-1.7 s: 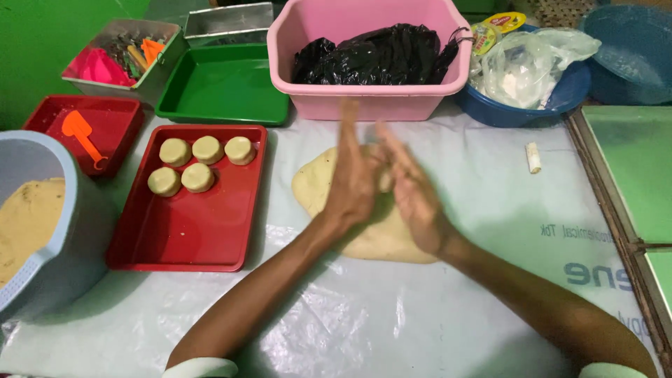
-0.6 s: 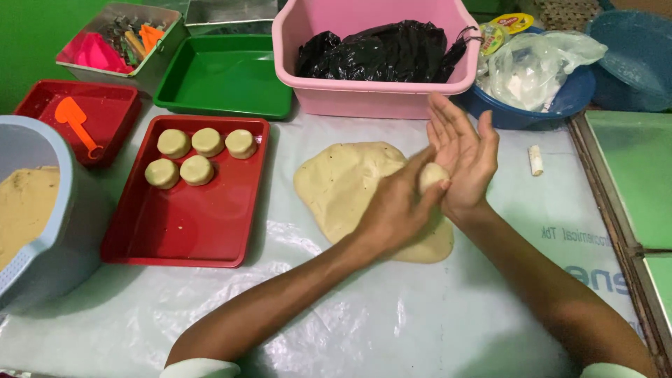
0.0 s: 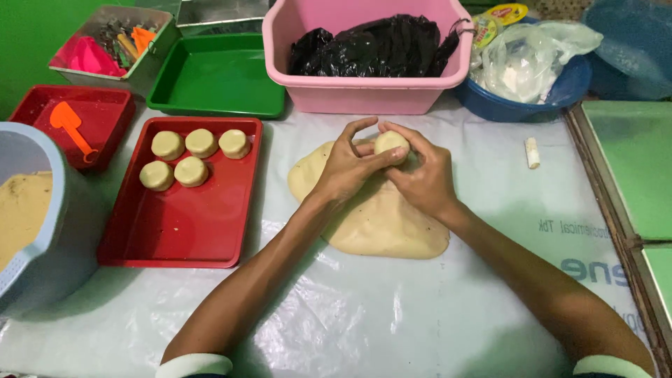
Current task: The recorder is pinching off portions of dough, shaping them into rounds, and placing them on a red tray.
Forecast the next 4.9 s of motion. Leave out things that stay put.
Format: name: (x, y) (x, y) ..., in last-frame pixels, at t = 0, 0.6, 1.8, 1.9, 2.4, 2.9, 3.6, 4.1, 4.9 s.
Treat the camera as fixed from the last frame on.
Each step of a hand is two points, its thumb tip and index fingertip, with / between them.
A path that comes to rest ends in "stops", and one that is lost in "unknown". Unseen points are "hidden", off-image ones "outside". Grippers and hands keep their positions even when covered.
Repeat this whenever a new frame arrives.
small shaped dough round: (391, 147) (397, 165) (393, 161) (387, 154) (386, 171) (384, 172) (375, 155) (377, 155) (390, 171)
left hand: (400, 156)/(372, 122) (396, 160)/(378, 121) (398, 175)/(370, 120) (392, 164)/(365, 119) (394, 186)/(375, 118) (393, 180)/(379, 125) (368, 137)/(371, 113) (383, 153)/(372, 124) (398, 177)/(384, 122)
right hand: (382, 166)/(383, 121) (369, 177)/(370, 150) (369, 175)/(381, 149) (374, 175)/(380, 139) (361, 175)/(366, 162) (360, 180)/(367, 167) (369, 164)/(373, 139) (368, 176)/(376, 124) (368, 176)/(370, 160)

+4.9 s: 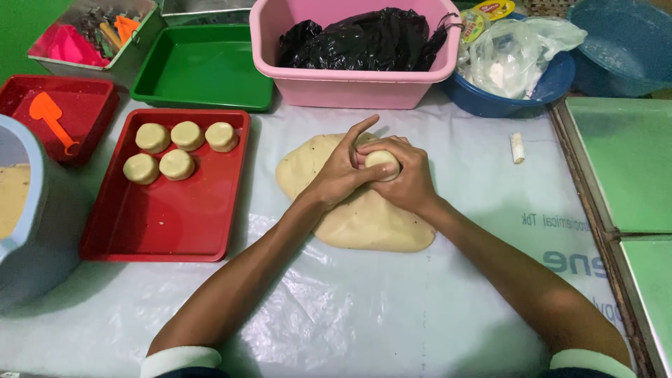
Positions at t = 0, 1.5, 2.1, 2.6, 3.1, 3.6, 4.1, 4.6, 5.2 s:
small shaped dough round: (382, 165) (389, 164) (386, 159) (392, 164) (381, 160) (386, 98) (221, 159) (220, 165) (215, 167)
left hand: (391, 171)/(377, 116) (395, 180)/(378, 116) (389, 168)/(369, 117) (396, 181)/(381, 116) (390, 176)/(365, 109) (360, 145)/(375, 122) (375, 150)/(387, 132) (387, 145)/(400, 127) (392, 147)/(393, 133)
right hand: (361, 170)/(362, 154) (359, 170)/(371, 158) (367, 162)/(375, 144) (359, 166)/(371, 158) (389, 180)/(366, 147) (386, 122)/(372, 78) (228, 180)/(208, 152) (227, 178)/(205, 149) (229, 171)/(218, 163)

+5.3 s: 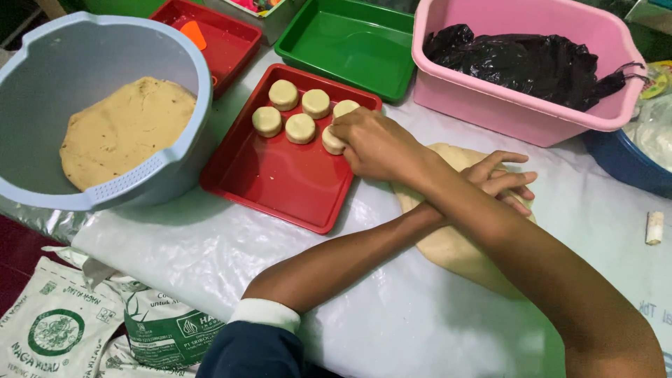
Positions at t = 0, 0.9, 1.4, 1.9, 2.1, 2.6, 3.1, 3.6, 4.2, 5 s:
left hand: (526, 178)/(522, 162) (528, 181)/(522, 165) (510, 184)/(526, 168) (509, 168)/(521, 163) (512, 173)/(515, 161) (526, 195)/(521, 172) (528, 179)/(519, 168) (527, 184)/(515, 161) (532, 184)/(516, 159) (544, 258)/(527, 172)
right hand: (350, 148)/(340, 144) (353, 154)/(348, 158) (555, 146)/(539, 118) (501, 187)/(507, 175) (499, 196)/(505, 179) (506, 195)/(505, 193) (506, 192)/(513, 191) (500, 185)/(505, 200) (522, 186)/(521, 199) (523, 208)/(531, 209)

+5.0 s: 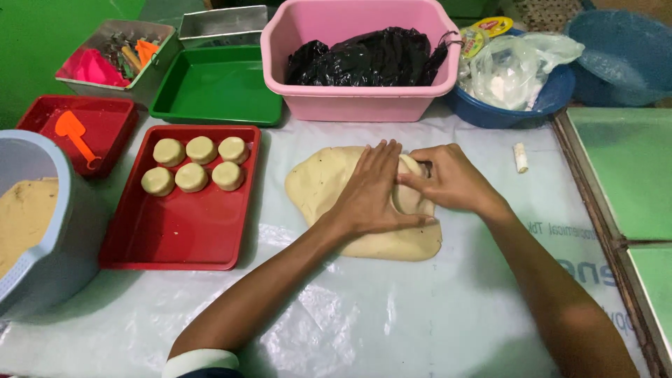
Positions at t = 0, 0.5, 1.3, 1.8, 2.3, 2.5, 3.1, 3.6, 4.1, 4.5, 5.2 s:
small irregular dough lump: (411, 168) (409, 171) (416, 165) (417, 169) (417, 173) (421, 174) (442, 153) (456, 151) (446, 146) (429, 144) (417, 154)
left hand: (430, 220)/(401, 149) (425, 199)/(404, 166) (410, 185)/(404, 178) (412, 184)/(405, 175) (407, 184)/(402, 184) (407, 186)/(404, 183) (404, 188)/(403, 164) (385, 161)/(392, 151) (390, 164)/(394, 154) (389, 164)/(393, 154) (387, 158)/(393, 158)
right hand: (404, 182)/(414, 180) (405, 178)/(409, 178) (407, 177)/(413, 167) (408, 186)/(400, 151) (412, 182)/(410, 177) (414, 183)/(413, 177) (447, 111)/(438, 141) (439, 120)/(450, 153) (432, 128)/(420, 140) (422, 145)/(423, 130) (411, 157)/(401, 141)

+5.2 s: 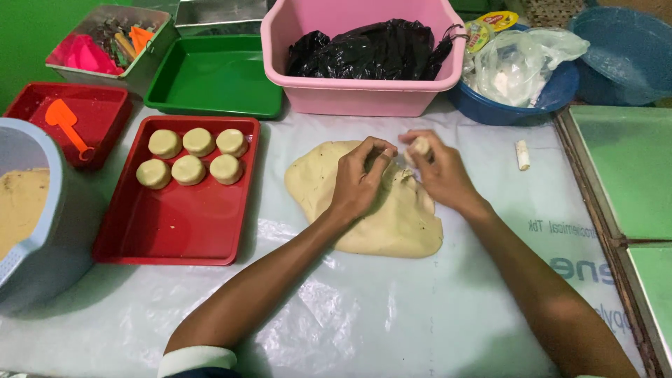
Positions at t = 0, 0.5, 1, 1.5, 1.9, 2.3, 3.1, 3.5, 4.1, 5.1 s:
small irregular dough lump: (418, 150) (412, 173) (410, 173) (411, 166) (415, 166) (433, 165) (410, 183) (419, 186) (370, 178) (368, 189)
left hand: (388, 153)/(395, 153) (384, 148)/(395, 151) (390, 153)/(396, 153) (391, 157)/(397, 153) (400, 189)/(406, 158) (420, 193)/(407, 171) (364, 159)/(378, 138) (353, 152)/(386, 145) (377, 164)/(389, 159) (365, 153)/(368, 193)
right hand: (412, 153)/(403, 136) (389, 181)/(412, 173) (394, 170)/(409, 175) (400, 158)/(411, 165) (403, 155)/(412, 163) (427, 139)/(430, 175) (395, 155)/(386, 154) (427, 147)/(414, 198) (377, 185)/(365, 166) (409, 175)/(394, 159)

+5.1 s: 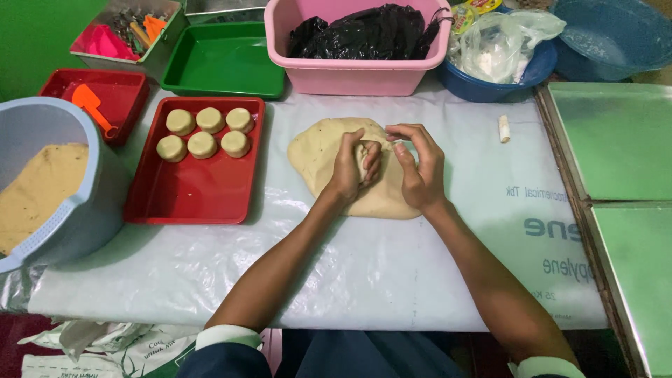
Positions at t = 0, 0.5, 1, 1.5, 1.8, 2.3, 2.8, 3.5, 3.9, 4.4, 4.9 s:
small irregular dough lump: (363, 160) (373, 165) (386, 157) (414, 146) (414, 154) (408, 149) (368, 147) (362, 159) (366, 160) (366, 152) (410, 142)
left hand: (360, 127)/(363, 164) (375, 148)/(385, 141) (347, 123)/(379, 125) (352, 125)/(375, 129) (359, 130)/(379, 132) (357, 132)/(381, 133) (381, 141)/(387, 130) (366, 132)/(370, 171) (371, 126)/(370, 168) (351, 115)/(371, 134) (344, 120)/(399, 145)
right hand: (398, 142)/(385, 130) (396, 142)/(389, 127) (369, 159)/(367, 134) (393, 141)/(396, 123) (397, 129)/(396, 163) (401, 145)/(397, 150) (364, 162)/(364, 134) (382, 149)/(374, 142) (386, 144)/(376, 137) (383, 146)/(382, 129) (402, 129)/(400, 105)

